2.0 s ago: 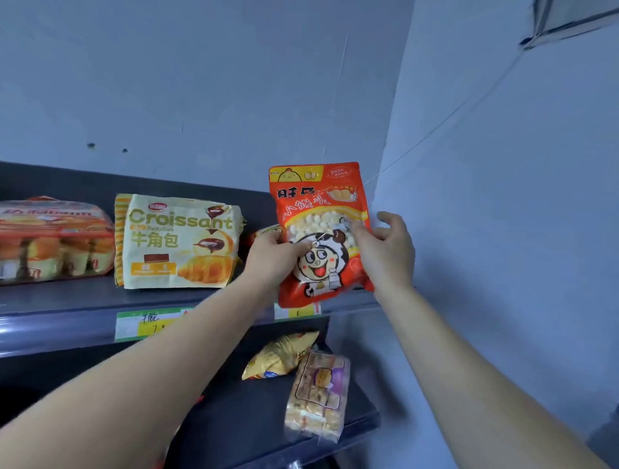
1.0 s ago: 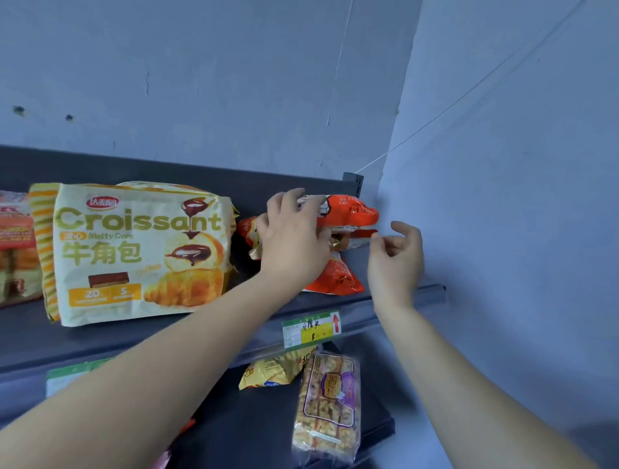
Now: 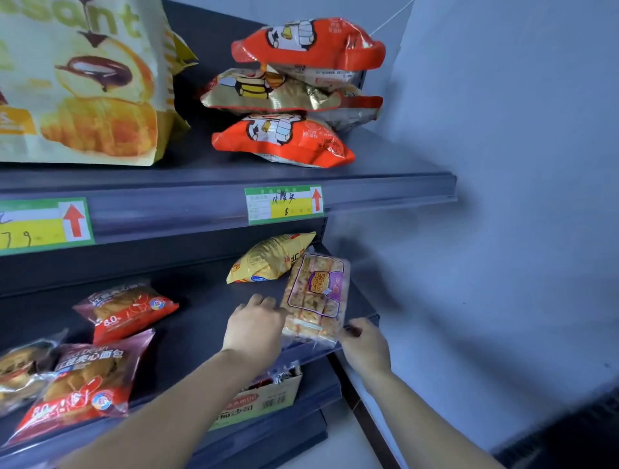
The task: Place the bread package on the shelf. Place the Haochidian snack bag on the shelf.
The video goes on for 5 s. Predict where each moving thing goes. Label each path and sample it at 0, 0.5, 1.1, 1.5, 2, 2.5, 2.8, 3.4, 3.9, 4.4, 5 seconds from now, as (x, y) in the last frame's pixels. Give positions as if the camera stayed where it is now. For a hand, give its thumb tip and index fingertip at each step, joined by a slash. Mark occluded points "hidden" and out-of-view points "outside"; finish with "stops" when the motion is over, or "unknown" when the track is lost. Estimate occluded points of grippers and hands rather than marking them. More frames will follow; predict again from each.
clear bread package with purple label: (316, 297) (301, 292) (222, 352) (44, 429) hidden hidden hidden hidden hidden hidden hidden
left hand: (275, 322)/(280, 313) (279, 332)/(271, 310) (207, 357)/(168, 341) outside unknown
right hand: (338, 323)/(345, 325) (310, 327)/(309, 332) (219, 365)/(225, 391) (158, 403)/(197, 371) unknown

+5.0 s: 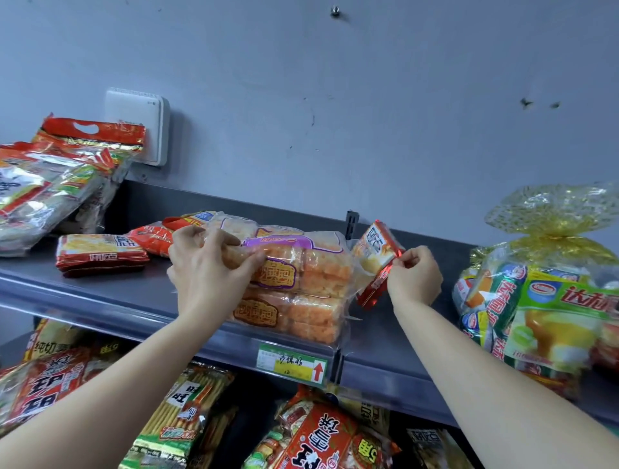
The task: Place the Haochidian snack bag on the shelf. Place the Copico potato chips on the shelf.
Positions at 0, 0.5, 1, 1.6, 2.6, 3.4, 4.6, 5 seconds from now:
clear bread package with purple label: (285, 261) (267, 259) (278, 255) stops
red Haochidian biscuit pack: (377, 261) (385, 241) (515, 445) outside outside stops
left hand: (262, 248)/(237, 244) (295, 243)/(293, 228) (489, 434)/(503, 444) outside outside/(533, 464) outside outside outside
right hand: (405, 262)/(402, 259) (450, 217)/(462, 212) (579, 384)/(618, 401) outside outside outside outside outside

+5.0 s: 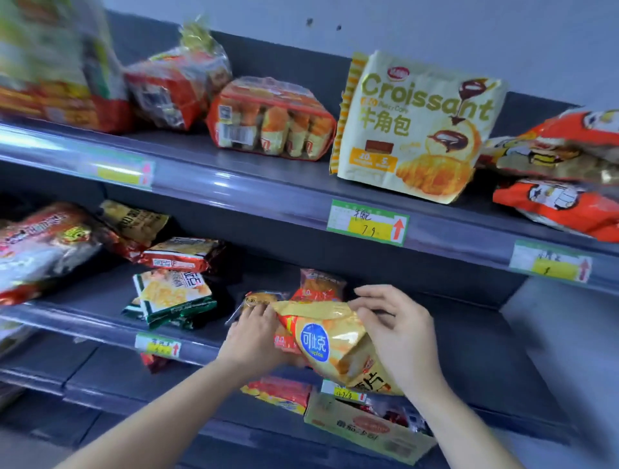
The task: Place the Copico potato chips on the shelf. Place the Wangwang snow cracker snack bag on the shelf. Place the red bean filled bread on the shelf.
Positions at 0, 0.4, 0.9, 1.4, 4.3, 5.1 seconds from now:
yellow Copico potato chip bag: (334, 343) (208, 342) outside outside outside outside
left hand: (311, 364)/(284, 312) (182, 407)/(198, 353) outside outside outside outside
right hand: (362, 312)/(351, 296) (231, 264)/(226, 243) outside outside outside outside

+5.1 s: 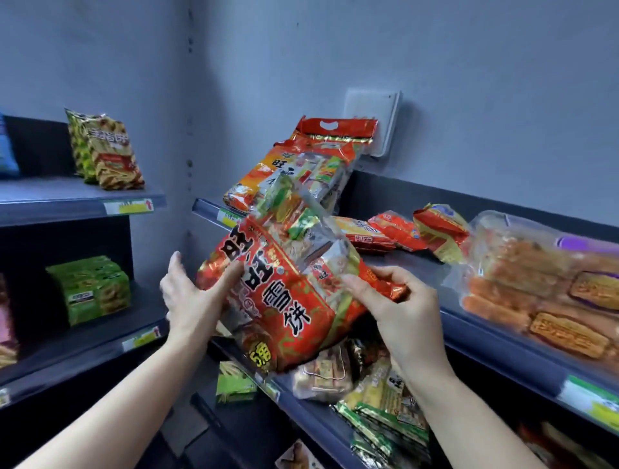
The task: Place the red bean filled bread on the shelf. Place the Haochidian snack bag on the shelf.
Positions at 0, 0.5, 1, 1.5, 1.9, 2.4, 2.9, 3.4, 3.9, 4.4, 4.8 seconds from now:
red Wangwang snow cracker bag: (290, 285) (322, 143) (326, 147) (364, 157) (387, 184) (390, 199) (398, 189) stops
pink red bean filled bread packet: (399, 230) (399, 230) (385, 217) (408, 229) (420, 239) (421, 233) (386, 205) (374, 204) (345, 271) (411, 430) outside
left hand: (241, 266)/(182, 251) (291, 191)/(285, 190) (288, 159)/(279, 158) (324, 166)/(314, 164) (347, 183)/(341, 178) (351, 213)/(343, 175) (379, 174)/(366, 196) (367, 194)/(364, 179) (337, 252)/(330, 230) outside/(381, 400) outside
right hand: (342, 277)/(354, 277) (374, 161)/(388, 169) (358, 220)/(362, 216) (383, 231)/(399, 236) (410, 246)/(406, 234) (436, 201)/(430, 194) (383, 210)/(375, 215) (398, 221)/(409, 204) (376, 292)/(387, 268) outside outside

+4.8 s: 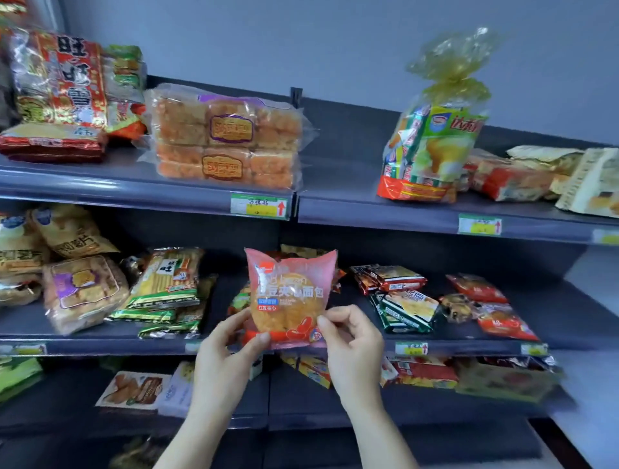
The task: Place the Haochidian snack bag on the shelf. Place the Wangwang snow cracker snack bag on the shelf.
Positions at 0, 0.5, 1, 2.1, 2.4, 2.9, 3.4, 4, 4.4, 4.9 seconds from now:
pink red bean filled bread packet: (289, 298) (444, 300) (470, 284) (466, 287) stops
red Wangwang snow cracker bag: (242, 305) (242, 305) (242, 305) (242, 305) (242, 305) (242, 305) (271, 308) (248, 298) (224, 343) (67, 364)
green Haochidian biscuit pack: (408, 309) (408, 309) (408, 309) (415, 304) (420, 303) (410, 304) stops
left hand: (269, 336)/(258, 309) (430, 321)/(433, 322) (459, 296)/(458, 299) (431, 310)/(422, 306) (375, 323)/(369, 322) (295, 334)/(296, 329) (267, 316)/(265, 316) (270, 295)/(262, 235) (250, 315)/(231, 254) outside
right hand: (321, 319)/(322, 324) (482, 319)/(486, 322) (495, 299)/(494, 293) (454, 310)/(445, 300) (405, 317)/(395, 307) (321, 307)/(326, 303) (293, 283)/(303, 292) (285, 270)/(284, 266) (245, 287)/(223, 278) (111, 333)/(128, 269)

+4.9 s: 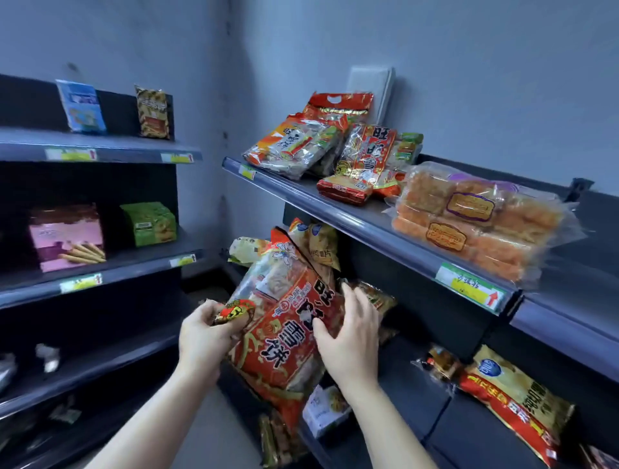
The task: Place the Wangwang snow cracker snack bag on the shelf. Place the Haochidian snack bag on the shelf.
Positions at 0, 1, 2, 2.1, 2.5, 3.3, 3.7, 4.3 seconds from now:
red Wangwang snow cracker bag: (283, 324) (302, 150) (350, 151) (360, 158) (380, 184) (379, 179) (379, 179) hidden
red Haochidian biscuit pack: (345, 189) hidden (369, 154) (376, 148) (358, 146) (391, 205) (496, 339) outside
left hand: (248, 319)/(229, 323) (268, 160)/(258, 161) (302, 151)/(292, 145) (308, 153)/(300, 146) (330, 176)/(314, 145) (386, 189)/(374, 192) (473, 296)/(455, 297) outside
right hand: (315, 317)/(344, 283) (331, 160)/(332, 158) (396, 145)/(397, 144) (406, 142)/(404, 139) (390, 130)/(388, 136) (425, 181)/(435, 173) (560, 323)/outside outside

